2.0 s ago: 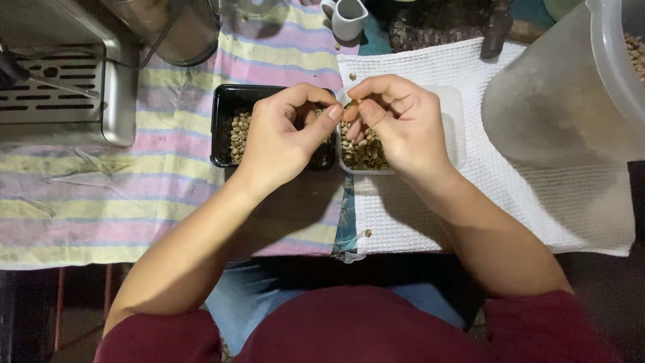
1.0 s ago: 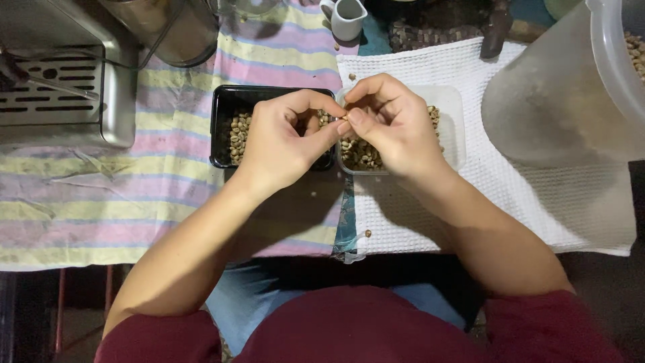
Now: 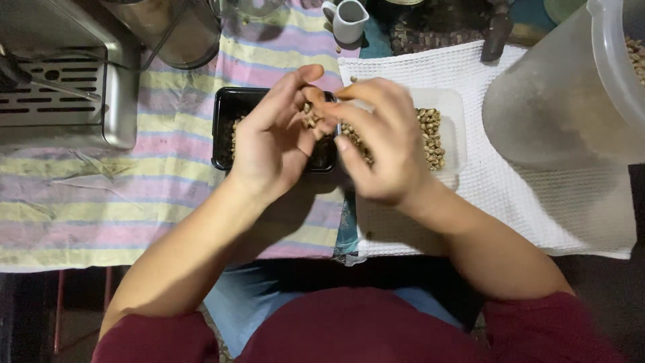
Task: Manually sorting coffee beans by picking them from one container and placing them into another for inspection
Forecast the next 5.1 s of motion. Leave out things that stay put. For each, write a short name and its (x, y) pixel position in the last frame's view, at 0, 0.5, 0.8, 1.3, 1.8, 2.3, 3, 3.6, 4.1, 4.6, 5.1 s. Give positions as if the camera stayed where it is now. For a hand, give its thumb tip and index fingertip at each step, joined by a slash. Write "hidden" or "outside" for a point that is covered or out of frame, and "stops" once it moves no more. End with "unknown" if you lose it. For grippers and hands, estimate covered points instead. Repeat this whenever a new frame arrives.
handful of green coffee beans: (310, 115) hidden hidden hidden (340, 132) (330, 127) (318, 121) (325, 119) stops
left hand: (290, 83)/(320, 72) (253, 77)/(308, 68) (264, 77)/(330, 76) (275, 81)/(332, 85) (313, 96)/(352, 96) (352, 126)/(350, 142) (344, 116)/(340, 104) (342, 116)/(344, 113) (343, 119)/(348, 120) (337, 122)/(342, 114) (356, 128)/(351, 121)
right hand: (339, 135)/(331, 109) (322, 153)/(304, 135) (333, 152)/(319, 144) (341, 140)/(327, 143) (358, 119)/(357, 126) (346, 125)/(356, 129) (373, 92)/(356, 109) (350, 117)/(350, 106) (344, 122)/(348, 115) (375, 90)/(377, 90) (355, 113)/(348, 114)

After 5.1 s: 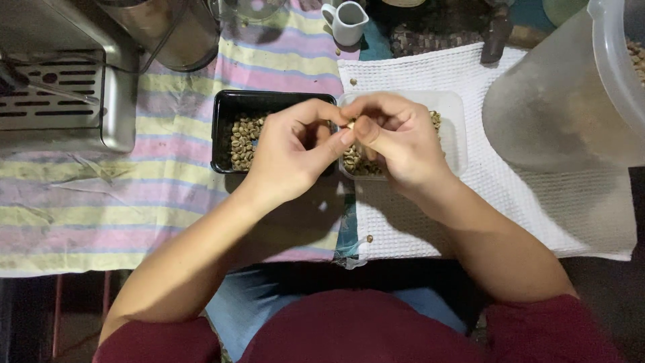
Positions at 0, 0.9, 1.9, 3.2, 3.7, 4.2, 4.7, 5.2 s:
left hand: (353, 132)/(349, 124) (340, 125)/(345, 111) (347, 122)/(349, 128) (253, 82)/(297, 68) (268, 86)/(328, 73) (354, 120)/(349, 126) (346, 121)/(344, 120) (350, 120)/(345, 111)
right hand: (353, 117)/(346, 117) (350, 126)/(349, 115) (343, 124)/(349, 116) (325, 147)/(315, 135) (342, 143)/(328, 152) (348, 122)/(349, 120) (366, 111)/(362, 94) (352, 115)/(344, 117)

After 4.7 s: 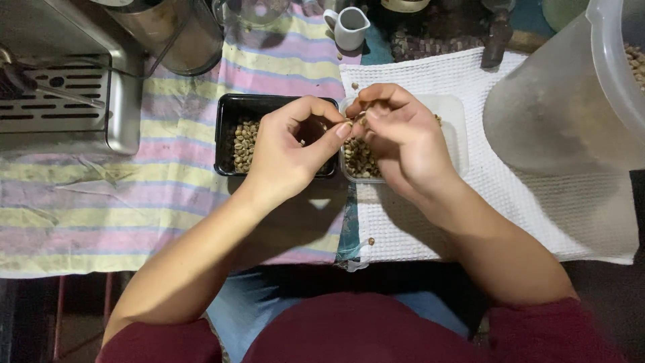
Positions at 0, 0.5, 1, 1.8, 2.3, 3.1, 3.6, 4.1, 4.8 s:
left hand: (347, 125)/(345, 124) (351, 124)/(346, 114) (348, 122)/(347, 118) (349, 122)/(346, 122) (330, 122)/(329, 109) (343, 118)/(337, 117) (346, 119)/(347, 126) (350, 128)/(352, 122) (350, 127)/(345, 120)
right hand: (366, 114)/(362, 98) (352, 118)/(345, 120) (351, 125)/(349, 129) (352, 123)/(349, 114) (375, 96)/(364, 90) (362, 109)/(356, 109) (344, 131)/(359, 116) (359, 121)/(363, 110) (357, 119)/(362, 110)

